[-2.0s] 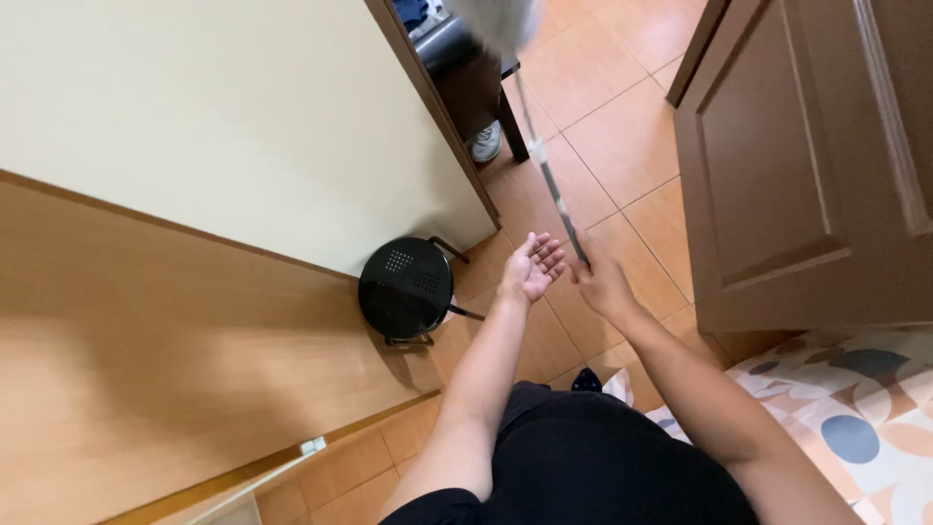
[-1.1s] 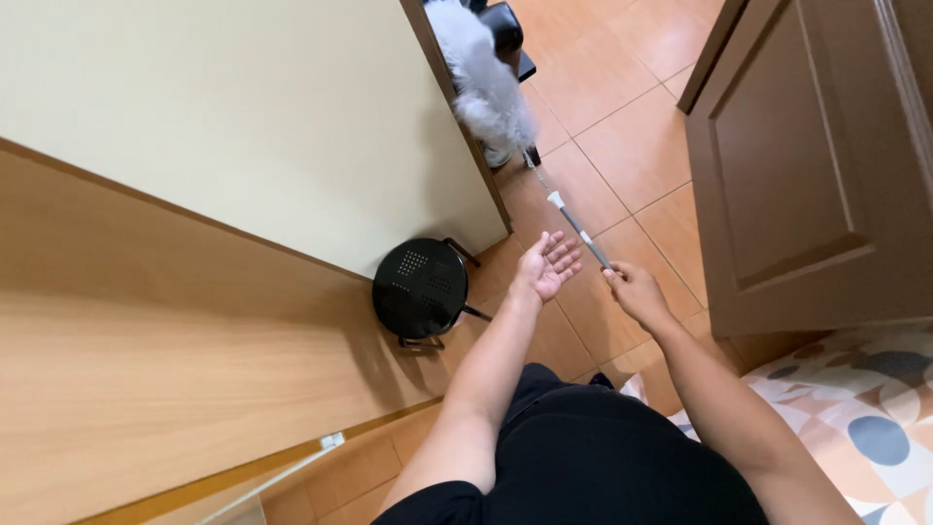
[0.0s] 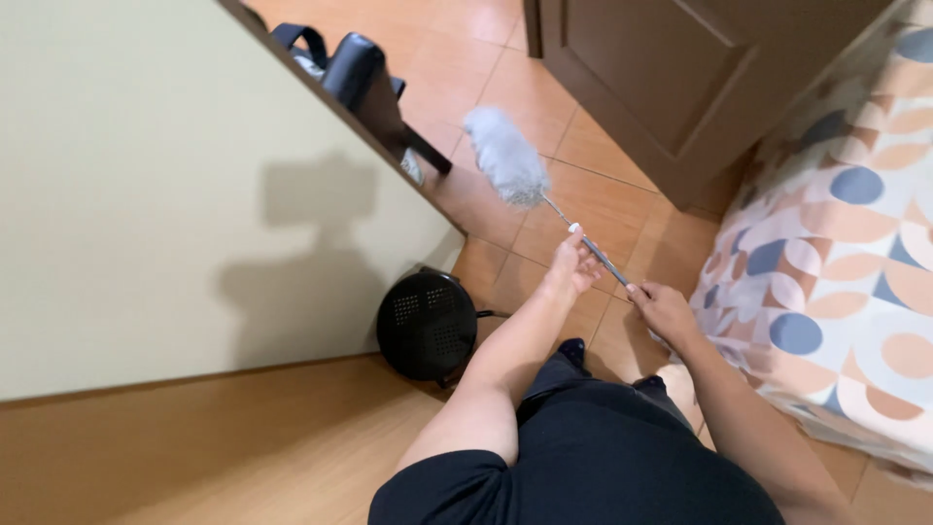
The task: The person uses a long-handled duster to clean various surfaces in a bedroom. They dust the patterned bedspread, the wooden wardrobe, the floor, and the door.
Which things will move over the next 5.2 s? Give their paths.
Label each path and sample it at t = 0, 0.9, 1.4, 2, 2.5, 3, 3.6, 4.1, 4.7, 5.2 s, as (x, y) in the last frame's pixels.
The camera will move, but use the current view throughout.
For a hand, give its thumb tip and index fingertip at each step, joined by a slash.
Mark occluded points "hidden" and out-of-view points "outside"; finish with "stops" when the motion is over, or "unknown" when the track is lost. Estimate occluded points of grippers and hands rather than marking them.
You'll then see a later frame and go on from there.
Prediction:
grey long-handled fluffy duster: (539, 193) outside outside outside outside outside outside hidden hidden outside
left hand: (578, 226)/(592, 243) (914, 360)/(908, 351) outside outside outside outside outside outside outside outside
right hand: (629, 288)/(633, 300) outside/(917, 442) outside outside outside outside outside outside outside outside

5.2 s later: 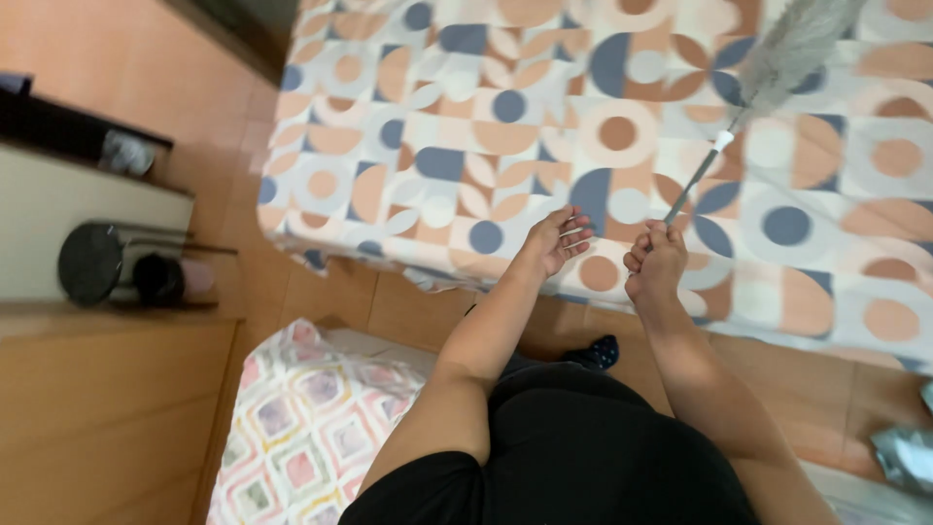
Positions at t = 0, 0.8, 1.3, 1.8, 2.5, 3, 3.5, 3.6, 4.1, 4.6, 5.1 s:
grey long-handled fluffy duster: (749, 105) (164, 187) (25, 235) outside outside outside outside (12, 283) outside outside outside
left hand: (568, 208)/(579, 211) (239, 257)/(257, 244) (158, 263)/(176, 249) (45, 228)/(32, 229) (4, 167)/(17, 167) outside outside outside/(16, 260) outside outside outside
right hand: (659, 224)/(653, 225) (251, 259)/(256, 266) (147, 271)/(154, 272) (53, 235)/(43, 222) outside outside outside outside outside outside/(1, 289) outside/(10, 300)

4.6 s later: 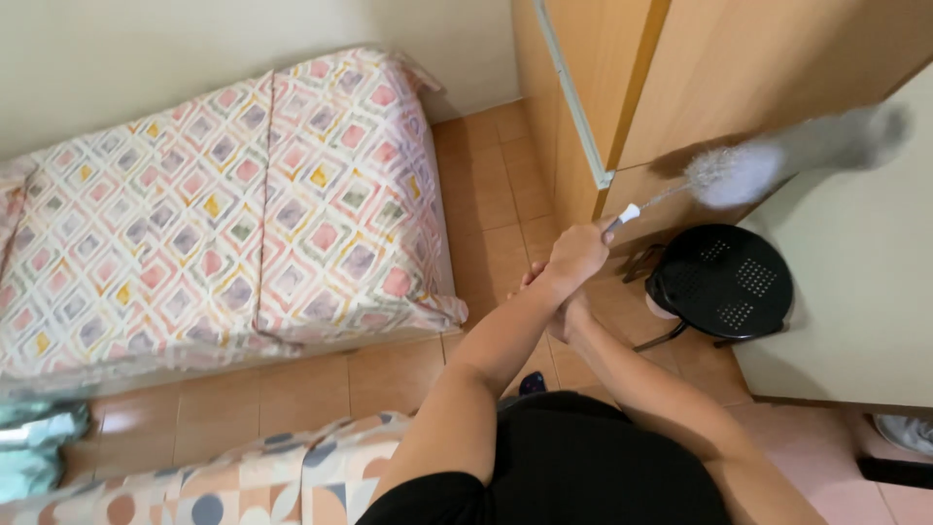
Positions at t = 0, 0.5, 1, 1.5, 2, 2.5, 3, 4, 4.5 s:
grey long-handled fluffy duster: (694, 184) (678, 107) outside outside outside (657, 107) (666, 70) outside outside
left hand: (607, 235)/(618, 211) (569, 206)/(568, 181) (578, 199)/(565, 169) (849, 119)/outside (825, 39)/outside (689, 137)/(673, 81) (596, 212)/(588, 191) (450, 24)/(454, 8) outside
right hand: (549, 263)/(539, 269) (517, 258)/(508, 267) (552, 276)/(549, 275) outside outside (683, 310)/(694, 285) (667, 213)/(661, 202) outside outside

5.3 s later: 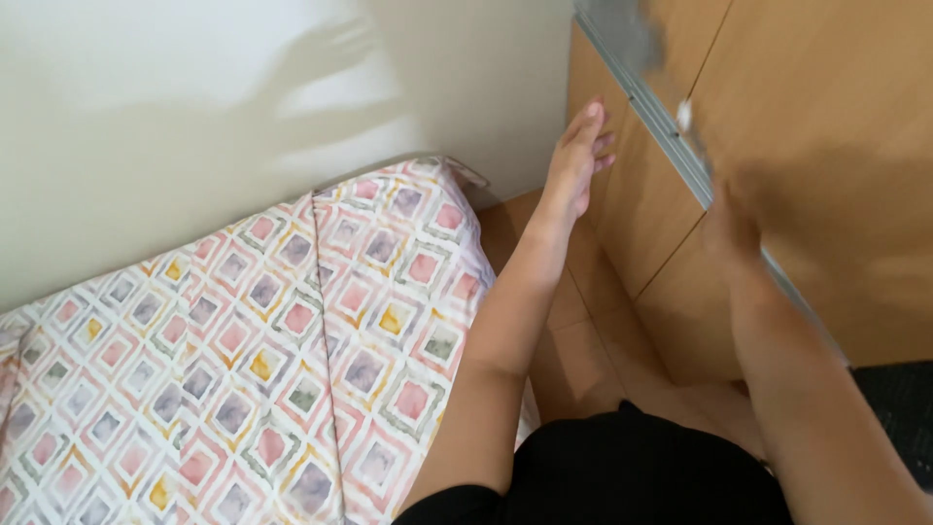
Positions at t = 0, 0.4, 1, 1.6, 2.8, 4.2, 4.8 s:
grey long-handled fluffy duster: (653, 67) (746, 159) (670, 277) (726, 322) (743, 348) outside (903, 446)
left hand: (590, 110)/(597, 100) (581, 197)/(588, 191) (587, 271)/(596, 265) (623, 301)/(637, 299) (707, 399)/(709, 399) (732, 398)/(734, 394) (743, 432)/(747, 428)
right hand: (716, 203)/(717, 164) (749, 211)/(753, 181) (725, 375)/(731, 367) (812, 453)/(820, 450) (817, 499)/(823, 495) outside (846, 458)/(839, 456)

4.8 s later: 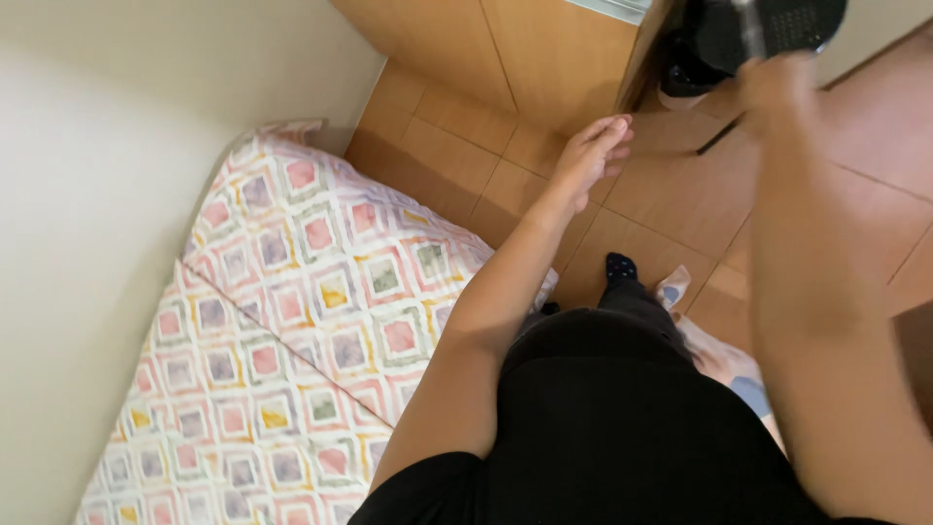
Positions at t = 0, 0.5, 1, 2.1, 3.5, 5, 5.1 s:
grey long-handled fluffy duster: (749, 22) (637, 107) (642, 149) (684, 103) (663, 155) (627, 187) (612, 188)
left hand: (620, 124)/(628, 119) (602, 172)/(617, 172) (585, 174)/(597, 177) (677, 191)/(676, 193) (676, 202)/(671, 205) (646, 220)/(652, 231) (637, 219)/(646, 227)
right hand: (718, 74)/(713, 78) (599, 173)/(626, 156) (634, 225)/(634, 230) (668, 239)/(666, 225) (656, 247)/(658, 245) (658, 274)/(655, 261) (655, 272)/(653, 258)

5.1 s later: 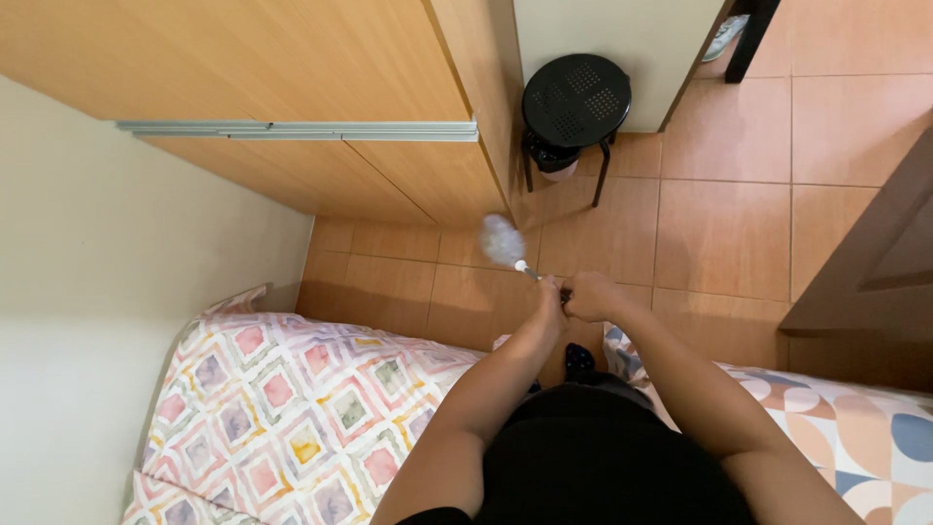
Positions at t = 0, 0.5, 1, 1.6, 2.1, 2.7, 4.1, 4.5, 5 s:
grey long-handled fluffy duster: (513, 257) (501, 232) (535, 242) (537, 220) (456, 231) (403, 203) (177, 395) (238, 325) (194, 357)
left hand: (549, 274)/(559, 278) (540, 240)/(549, 245) (555, 244)/(568, 245) (559, 228)/(568, 233) (514, 240)/(515, 242) (378, 223)/(386, 220) (299, 369)/(298, 359) (331, 381)/(330, 372) (386, 419)/(382, 410)
right hand: (569, 310)/(564, 300) (553, 258)/(548, 255) (559, 253)/(560, 253) (563, 241)/(567, 241) (520, 250)/(516, 235) (442, 186)/(436, 182) (252, 308)/(230, 327) (329, 279)/(339, 275) (300, 331)/(294, 337)

